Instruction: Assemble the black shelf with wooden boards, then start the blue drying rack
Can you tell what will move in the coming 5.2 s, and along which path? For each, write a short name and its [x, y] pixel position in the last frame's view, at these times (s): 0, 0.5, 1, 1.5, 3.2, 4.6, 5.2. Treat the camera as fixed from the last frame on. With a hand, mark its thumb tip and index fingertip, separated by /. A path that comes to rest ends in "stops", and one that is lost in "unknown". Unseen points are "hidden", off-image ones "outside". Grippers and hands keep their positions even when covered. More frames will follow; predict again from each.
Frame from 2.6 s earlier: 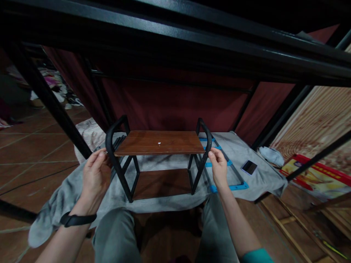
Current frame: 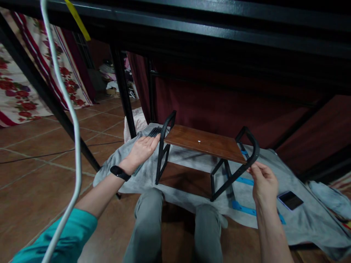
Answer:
left hand: [153, 144]/[161, 137] [151, 145]/[158, 137] [159, 139]/[160, 136] [161, 138]/[161, 135] unknown
right hand: [253, 166]/[254, 165] [251, 166]/[252, 164] [253, 165]/[250, 162] [255, 164]/[248, 162] [246, 163]/[247, 161] [249, 159]/[246, 163] [252, 160]/[250, 157]

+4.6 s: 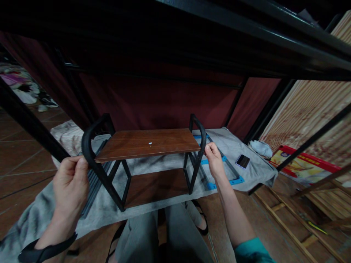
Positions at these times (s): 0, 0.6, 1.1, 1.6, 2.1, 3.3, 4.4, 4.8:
right hand: [206, 146]/[205, 151] [208, 146]/[206, 143] [207, 144]/[206, 140] [209, 145]/[205, 143] stops

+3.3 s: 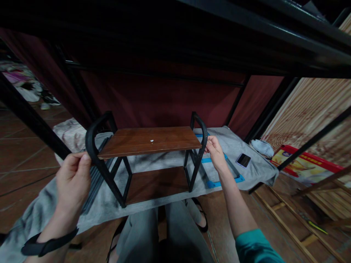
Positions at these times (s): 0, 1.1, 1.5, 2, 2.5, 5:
left hand: [91, 157]/[92, 155] [93, 156]/[95, 156] [92, 156]/[96, 155] [88, 156]/[96, 154] [88, 144]/[92, 143] [113, 131]/[110, 128]
right hand: [206, 141]/[205, 142] [206, 141]/[206, 141] [207, 141]/[206, 142] [208, 142]/[206, 143] [209, 139]/[207, 141] [191, 127]/[192, 127]

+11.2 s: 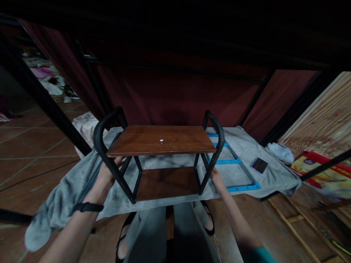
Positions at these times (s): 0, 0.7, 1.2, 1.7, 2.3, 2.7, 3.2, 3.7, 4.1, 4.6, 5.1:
left hand: [125, 156]/[123, 152] [133, 201]/[132, 196] [131, 203]/[131, 197] [133, 197]/[130, 198] [131, 198]/[131, 199] [130, 202]/[132, 200] stops
right hand: [207, 167]/[206, 169] [206, 189]/[204, 187] [206, 189]/[203, 189] [206, 185]/[203, 186] [205, 185]/[204, 186] [204, 189]/[202, 188] [204, 189]/[201, 189] [203, 189]/[201, 188] [203, 189]/[201, 188] [203, 189]/[202, 191] [202, 190]/[204, 194]

